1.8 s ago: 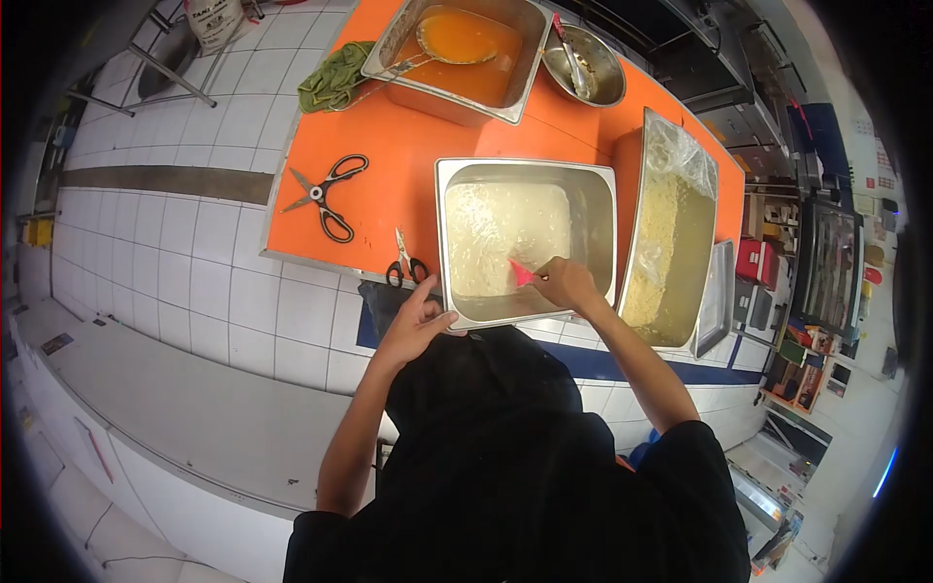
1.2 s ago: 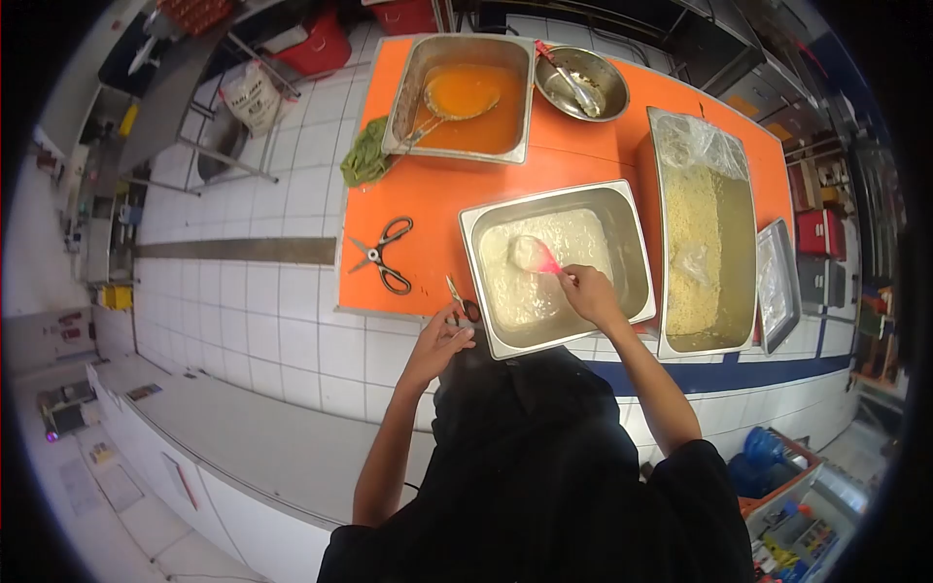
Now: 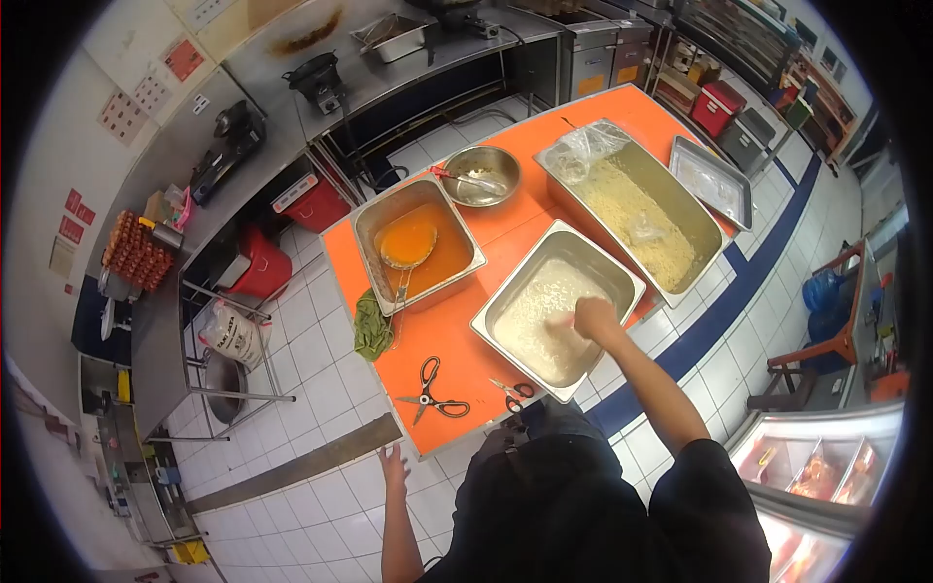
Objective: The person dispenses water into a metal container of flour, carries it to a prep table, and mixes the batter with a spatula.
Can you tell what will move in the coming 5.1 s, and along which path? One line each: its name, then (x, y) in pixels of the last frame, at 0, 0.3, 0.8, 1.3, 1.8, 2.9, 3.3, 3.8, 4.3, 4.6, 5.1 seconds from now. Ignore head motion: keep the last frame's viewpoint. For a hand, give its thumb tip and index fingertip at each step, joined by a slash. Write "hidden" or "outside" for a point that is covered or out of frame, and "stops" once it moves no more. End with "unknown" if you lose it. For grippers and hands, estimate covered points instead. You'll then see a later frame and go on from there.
pink plastic spatula: (566, 321) (538, 304) (548, 306) (556, 316) (564, 332) (559, 290) (553, 285) (548, 289) (569, 275) (556, 287) (576, 286)
left hand: (398, 444)/(383, 447) (428, 407)/(391, 412) (447, 423)/(396, 415) (452, 435)/(393, 412) (445, 435)/(389, 410) unknown
right hand: (579, 318)/(581, 317) (548, 314)/(551, 314) (562, 315)/(565, 316) (566, 318)/(573, 319) (577, 323)/(586, 325) (574, 292)/(576, 299) (564, 286)/(573, 285) (555, 283)/(564, 276) (582, 281)/(589, 280) (568, 284)/(571, 292) (583, 295)/(586, 299)

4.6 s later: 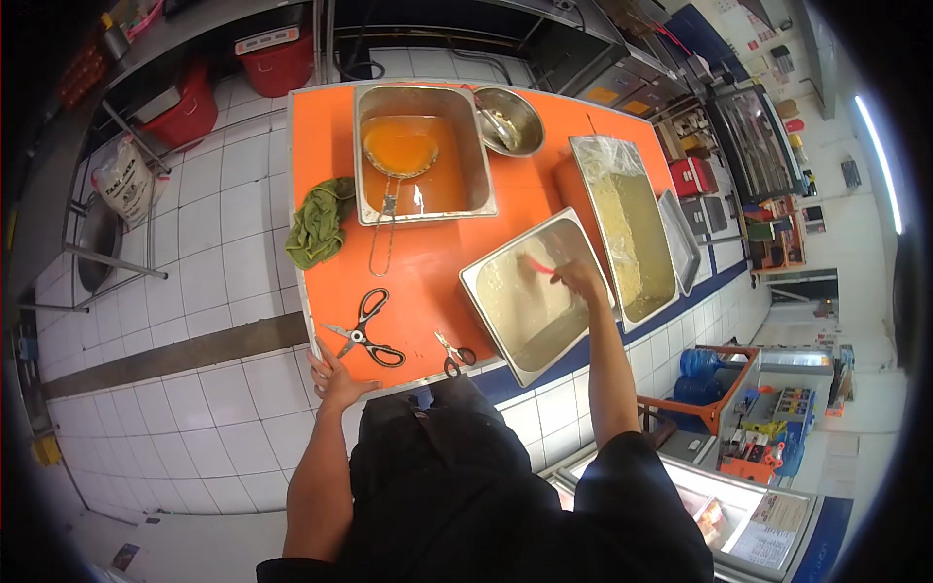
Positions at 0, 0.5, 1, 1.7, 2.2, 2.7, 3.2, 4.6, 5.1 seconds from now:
pink plastic spatula: (541, 268) (561, 277) (554, 282) (561, 270) (555, 300) (556, 305) (557, 304) (569, 300) (575, 315)
right hand: (556, 272)/(553, 279) (565, 289)/(564, 292) (566, 290)/(561, 300) (572, 271)/(567, 281) (565, 303)/(560, 312) (568, 306)/(565, 315) (575, 305)/(571, 312) (589, 298)/(591, 297) (592, 307)/(592, 307)

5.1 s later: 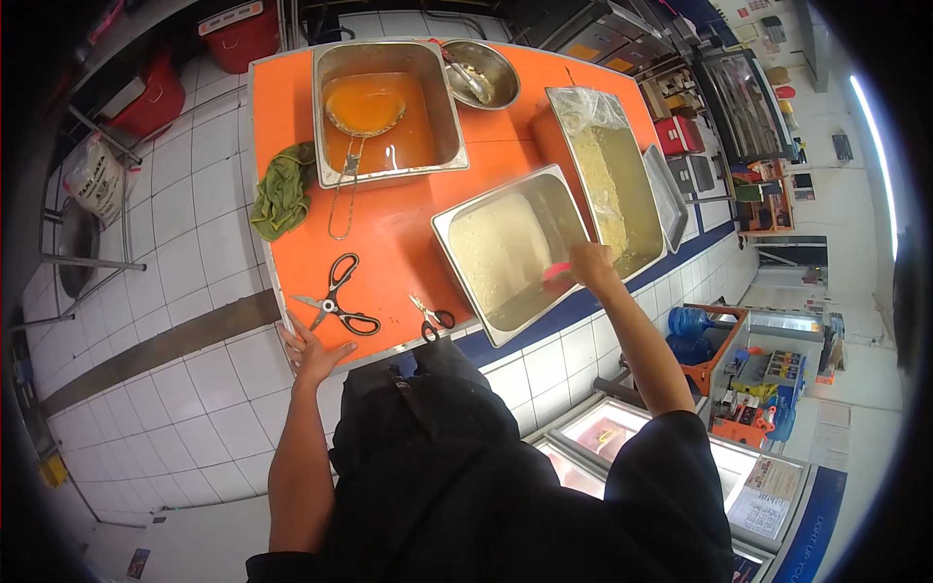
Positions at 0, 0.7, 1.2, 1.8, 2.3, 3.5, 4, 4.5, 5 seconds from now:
pink plastic spatula: (557, 273) (532, 257) (524, 237) (503, 244) (545, 263) (517, 296) (514, 284) (510, 286) (485, 267)
right hand: (575, 263)/(576, 263) (553, 260)/(553, 260) (549, 241)/(550, 246) (520, 244)/(520, 248) (552, 258)/(555, 254) (544, 313)/(541, 304) (538, 301)/(532, 293) (533, 313)/(527, 300) (501, 300)/(497, 286)

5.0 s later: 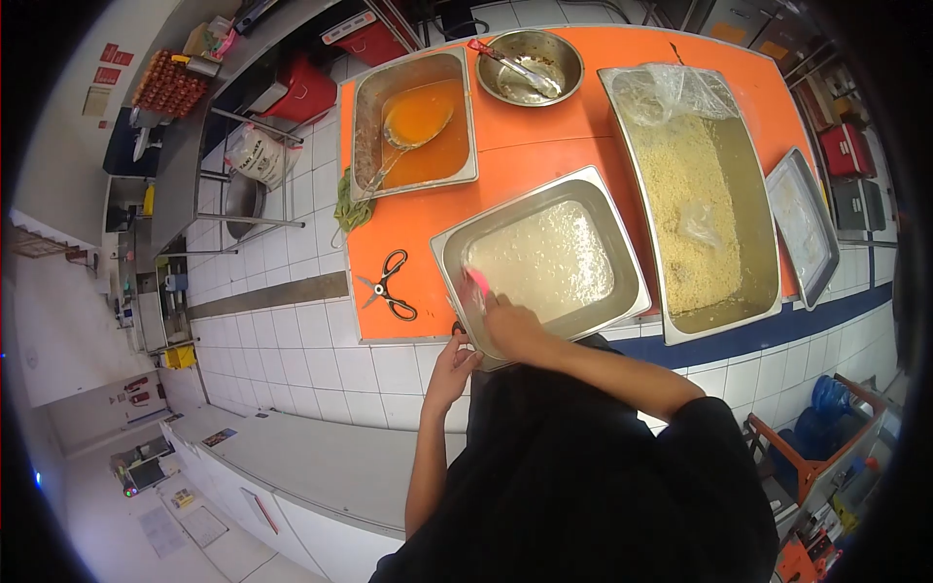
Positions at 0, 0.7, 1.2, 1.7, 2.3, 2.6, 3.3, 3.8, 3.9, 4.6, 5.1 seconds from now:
pink plastic spatula: (480, 284) (490, 314) (496, 321) (488, 308) (481, 264) (498, 268) (505, 264) (492, 279) (500, 283) (492, 302) (488, 299)
right hand: (487, 321)/(494, 306) (500, 339)/(509, 329) (510, 351)/(514, 340) (500, 344)/(508, 333) (503, 271)/(509, 273) (520, 278)/(529, 281) (526, 274)/(538, 277) (518, 295)/(521, 292) (523, 295)/(525, 292) (522, 307)/(523, 305) (508, 301)/(510, 299)

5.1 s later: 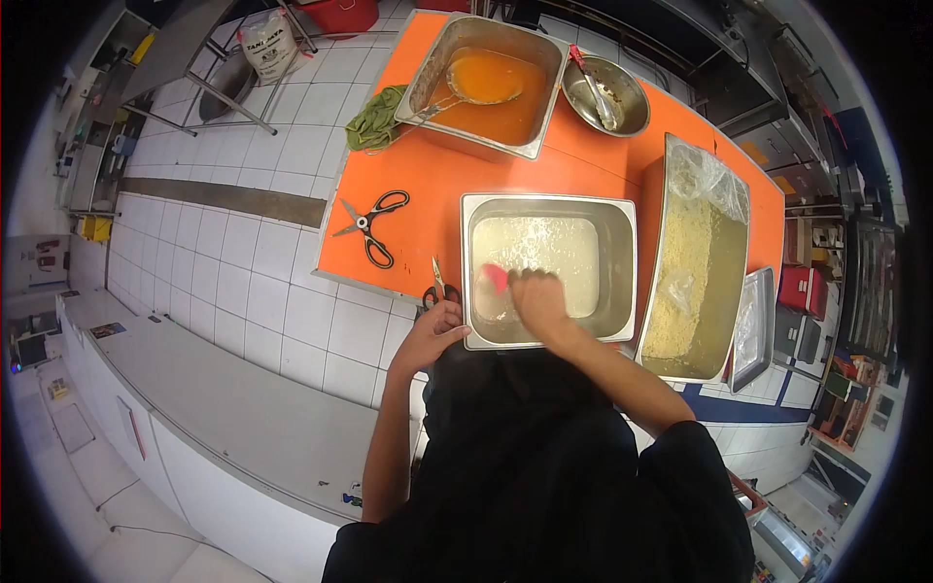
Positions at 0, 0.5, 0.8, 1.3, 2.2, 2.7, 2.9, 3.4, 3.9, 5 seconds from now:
pink plastic spatula: (496, 277) (502, 247) (508, 291) (534, 296) (569, 299) (513, 300) (523, 271) (550, 258) (570, 283) (540, 307)
left hand: (466, 329)/(462, 318) (468, 329)/(463, 316) (469, 329)/(464, 316) (470, 329)/(464, 319) (469, 329)/(462, 319) (470, 328)/(463, 318) (469, 328)/(462, 318) (471, 331)/(465, 319) (431, 292)/(425, 282) (285, 443)/(284, 438)
right hand: (517, 287)/(517, 286) (526, 260)/(526, 261) (530, 298)/(527, 295) (559, 302)/(558, 298) (579, 293)/(593, 292) (526, 301)/(532, 302) (546, 281)/(551, 282) (566, 270)/(569, 271) (584, 290)/(586, 291) (544, 309)/(556, 306)

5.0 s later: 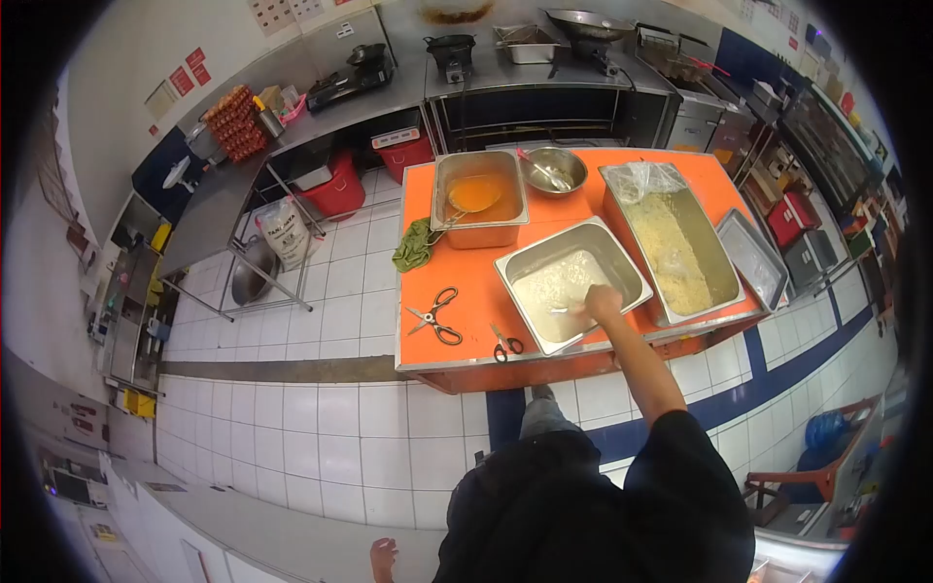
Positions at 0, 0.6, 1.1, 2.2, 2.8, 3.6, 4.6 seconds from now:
pink plastic spatula: (577, 309) (565, 309) (581, 278) (603, 248) (616, 289) (598, 317) (598, 268)
left hand: (395, 541)/(392, 539) (407, 477)/(403, 472) (541, 323)/(522, 305) (521, 297)/(514, 279) (450, 296)/(445, 294) (509, 296)/(508, 282) (470, 319)/(469, 317)
right hand: (580, 307)/(588, 303) (574, 311)/(581, 311) (589, 282)/(592, 286) (621, 259)/(626, 264) (636, 308)/(637, 306) (613, 332)/(613, 338) (608, 288)/(609, 286)

